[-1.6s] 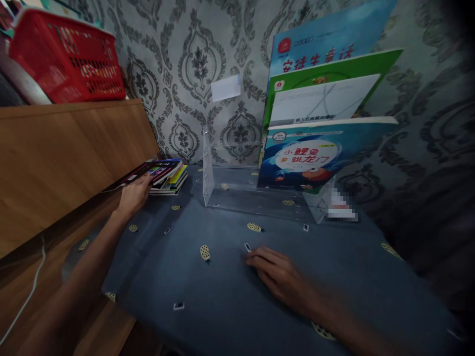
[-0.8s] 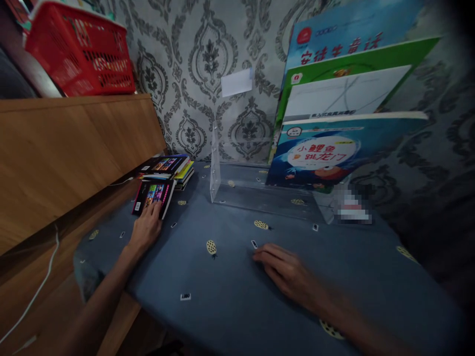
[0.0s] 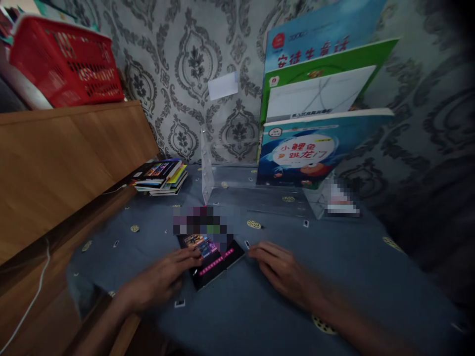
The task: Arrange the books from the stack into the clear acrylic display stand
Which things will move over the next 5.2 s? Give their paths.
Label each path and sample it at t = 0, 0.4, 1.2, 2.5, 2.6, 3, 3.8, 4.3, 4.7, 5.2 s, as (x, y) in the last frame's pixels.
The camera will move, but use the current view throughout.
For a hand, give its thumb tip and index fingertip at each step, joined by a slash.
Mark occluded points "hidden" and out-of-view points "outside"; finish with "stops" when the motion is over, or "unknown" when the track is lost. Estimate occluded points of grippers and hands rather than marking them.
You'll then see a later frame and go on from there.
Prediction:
purple and black book with pink title band: (209, 249) (211, 247) (211, 247) (211, 247) (211, 247) (232, 264) (299, 273) (299, 271) (300, 272) (304, 271)
left hand: (177, 277)/(202, 263) (168, 181)/(161, 166) (163, 168)/(161, 165) unknown
right hand: (259, 256)/(247, 259) (259, 260)/(246, 261) (259, 261)/(247, 263) (242, 278)/(229, 253) (244, 282)/(232, 256) (269, 311)/(252, 284) (265, 256)/(257, 241) (280, 246)/(275, 233) (296, 240)/(289, 233) (298, 239)/(288, 234)

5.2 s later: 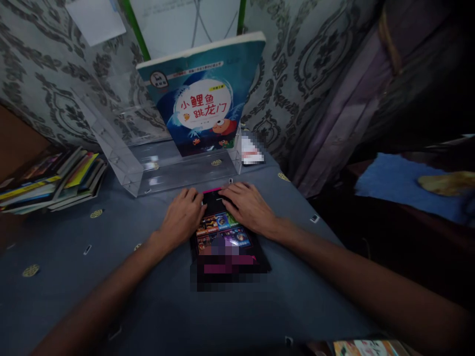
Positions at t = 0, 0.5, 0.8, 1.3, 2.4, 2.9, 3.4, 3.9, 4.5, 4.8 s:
purple and black book with pink title band: (226, 230) (223, 230) (222, 231) (223, 232) (223, 234) (222, 231) (223, 234) (220, 237) (224, 246) (220, 242)
left hand: (205, 204)/(205, 200) (208, 202)/(213, 193) (220, 206)/(224, 193) (232, 216)/(240, 205) (219, 205)/(223, 196) (228, 208)/(229, 194) (227, 209)/(230, 195) (231, 223)/(239, 212) (253, 295)/(264, 275) (240, 281)/(248, 257)
right hand: (223, 200)/(217, 197) (232, 188)/(221, 187) (234, 185)/(221, 180) (233, 187)/(221, 182) (237, 201)/(222, 192) (239, 197)/(225, 184) (243, 208)/(227, 200) (272, 257)/(246, 248) (291, 291)/(260, 279) (291, 295)/(261, 282)

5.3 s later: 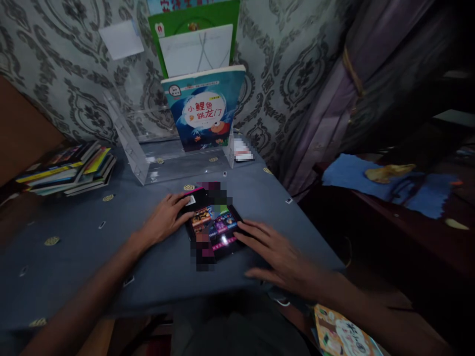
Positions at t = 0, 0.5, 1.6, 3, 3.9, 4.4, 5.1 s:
purple and black book with pink title band: (213, 222) (236, 290) (219, 212) (219, 214) (216, 212) stops
left hand: (193, 214)/(192, 199) (181, 269)/(197, 245) (202, 195)/(201, 188) (231, 201)/(239, 198) (242, 247)/(252, 238) (229, 262)/(236, 246) (199, 268)/(203, 250)
right hand: (245, 271)/(233, 235) (291, 303)/(266, 288) (219, 190)/(215, 189) (231, 181)/(225, 174) (234, 207)/(224, 197) (252, 251)/(237, 241) (228, 269)/(206, 254)

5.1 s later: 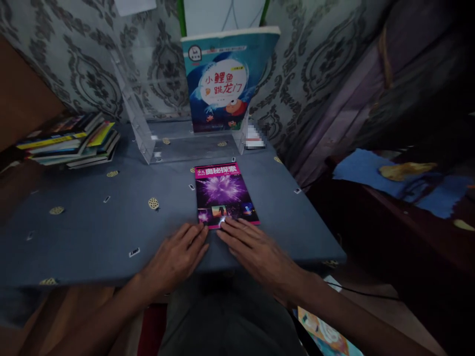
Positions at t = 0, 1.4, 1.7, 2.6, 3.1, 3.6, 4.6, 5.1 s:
purple and black book with pink title band: (224, 195) (227, 193) (227, 198) (221, 186) (224, 180) (227, 174) (218, 154) (222, 135)
left hand: (205, 245)/(210, 229) (210, 186)/(206, 171) (205, 186)/(204, 172) (206, 172)/(211, 172) unknown
right hand: (233, 248)/(213, 233) (223, 177)/(222, 166) (224, 183)/(224, 169) (226, 178)/(226, 164) (271, 219)/(263, 196) (253, 186)/(249, 171) (242, 161)/(236, 168) (239, 140)/(232, 142)

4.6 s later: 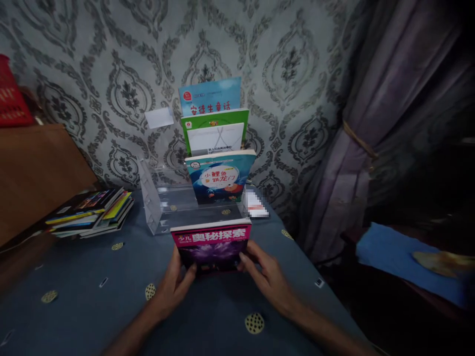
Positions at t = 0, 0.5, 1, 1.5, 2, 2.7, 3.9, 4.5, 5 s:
purple and black book with pink title band: (214, 250) (217, 232) (219, 214) (212, 202) (213, 211) (215, 228) (219, 260) stops
teal picture book with red carp: (220, 178) (220, 178) (220, 178) (220, 178) (220, 178) (220, 178) (219, 174) (218, 130) (219, 134)
left hand: (197, 263)/(191, 238) (201, 241)/(199, 214) (202, 221)/(203, 200) (201, 209)/(202, 191) (200, 217)/(201, 200) (198, 239)/(200, 217) (194, 182)/(194, 185) (186, 147)/(185, 152) (187, 148)/(185, 154)
right hand: (241, 253)/(237, 258) (236, 227)/(231, 224) (234, 206)/(230, 205) (234, 196)/(232, 193) (232, 202)/(229, 200) (229, 218)/(230, 219) unknown

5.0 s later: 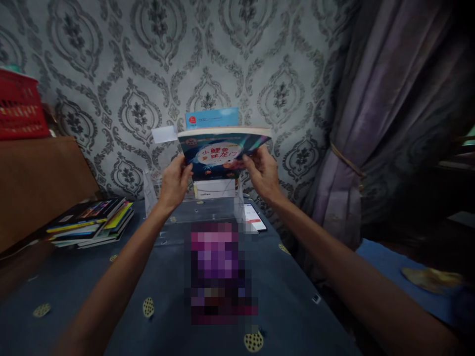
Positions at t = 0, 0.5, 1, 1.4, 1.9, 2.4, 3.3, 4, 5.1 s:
purple and black book with pink title band: (219, 270) (219, 270) (219, 270) (219, 270) (219, 270) (219, 270) (224, 183) (218, 186) (225, 185)
teal picture book with red carp: (220, 154) (220, 156) (217, 164) (215, 164) (215, 164) (218, 160) stops
left hand: (192, 165)/(189, 170) (194, 165)/(193, 169) (195, 171)/(190, 172) (194, 171)/(190, 171) (193, 171)/(191, 171) (186, 188)/(187, 184) (193, 182)/(195, 181) (195, 187)/(196, 183) (198, 182)/(200, 174)
right hand: (241, 155)/(239, 147) (239, 156)/(237, 152) (239, 173)/(236, 168) (238, 173)/(233, 171) (239, 177)/(233, 171) (241, 200)/(237, 193) (245, 187)/(245, 187) (235, 187)/(234, 188) (245, 180)/(239, 180)

